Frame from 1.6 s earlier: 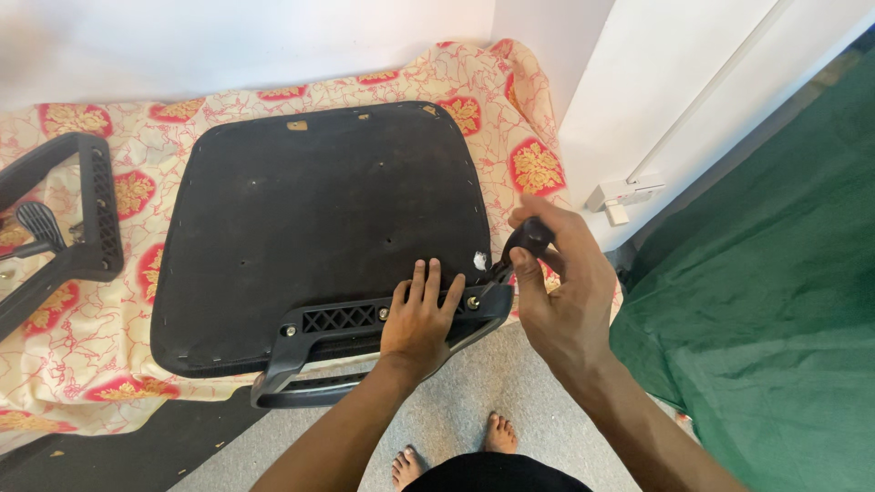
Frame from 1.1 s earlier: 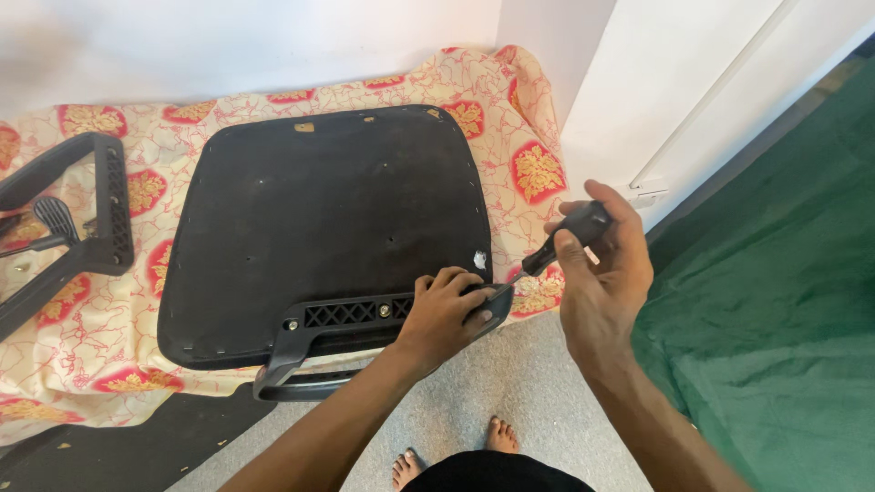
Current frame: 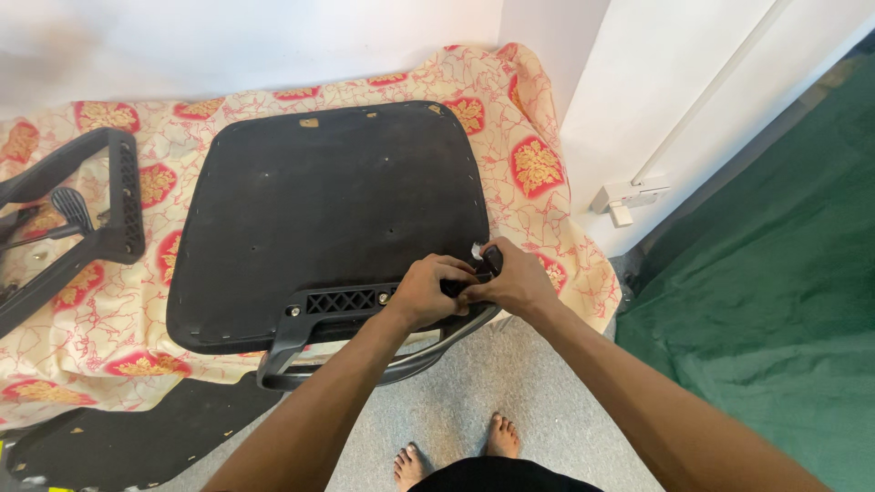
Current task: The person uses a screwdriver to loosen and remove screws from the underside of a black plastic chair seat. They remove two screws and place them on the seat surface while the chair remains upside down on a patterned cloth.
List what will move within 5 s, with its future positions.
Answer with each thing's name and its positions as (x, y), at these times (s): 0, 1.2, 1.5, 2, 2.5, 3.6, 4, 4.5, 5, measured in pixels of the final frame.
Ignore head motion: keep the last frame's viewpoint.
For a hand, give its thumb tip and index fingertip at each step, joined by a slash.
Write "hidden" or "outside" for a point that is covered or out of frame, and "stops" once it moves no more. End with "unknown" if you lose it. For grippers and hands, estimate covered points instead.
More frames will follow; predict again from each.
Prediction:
black-handled screwdriver: (498, 271) (498, 279) (503, 281) (506, 281) (506, 281) (502, 279) (503, 280) (505, 283) (509, 286)
right hand: (463, 299)/(488, 255) (469, 295)/(488, 271) (473, 291)/(485, 267) (475, 291)/(489, 271) (474, 291)/(487, 272) (472, 290)/(488, 273) stops

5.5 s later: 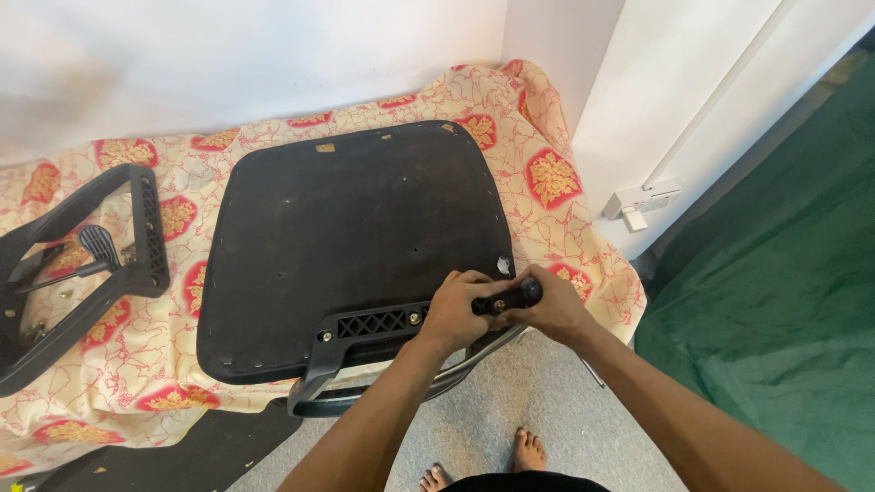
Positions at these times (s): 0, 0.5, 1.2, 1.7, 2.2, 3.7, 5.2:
left hand: (503, 327)/(508, 288) (496, 325)/(497, 287) (500, 321)/(511, 297) (496, 326)/(507, 289) (494, 326)/(490, 298) (496, 330)/(499, 300) (494, 331)/(499, 297)

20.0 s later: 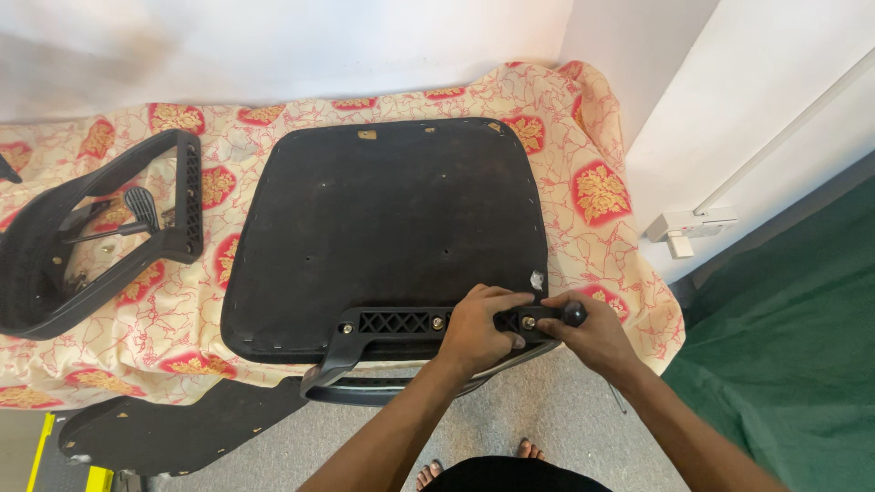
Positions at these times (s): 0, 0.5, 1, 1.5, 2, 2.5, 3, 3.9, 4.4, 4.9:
black-handled screwdriver: (576, 317) (571, 317) (571, 316) (564, 317) (566, 323) (575, 321) (560, 339) (575, 338) (572, 329) (571, 330)
left hand: (518, 344)/(529, 301) (521, 344)/(529, 316) (520, 345)/(526, 321) (516, 342)/(539, 311) (525, 341)/(542, 317) (525, 348)/(542, 307) (519, 350)/(532, 323) (507, 356)/(531, 326) stops
right hand: (538, 326)/(544, 308) (535, 324)/(544, 305) (537, 323)/(546, 305) (530, 326)/(548, 307) (533, 336)/(552, 307) (541, 327)/(552, 308) (526, 342)/(552, 324) (536, 346)/(554, 323) (534, 338)/(549, 318) (531, 337)/(548, 321)

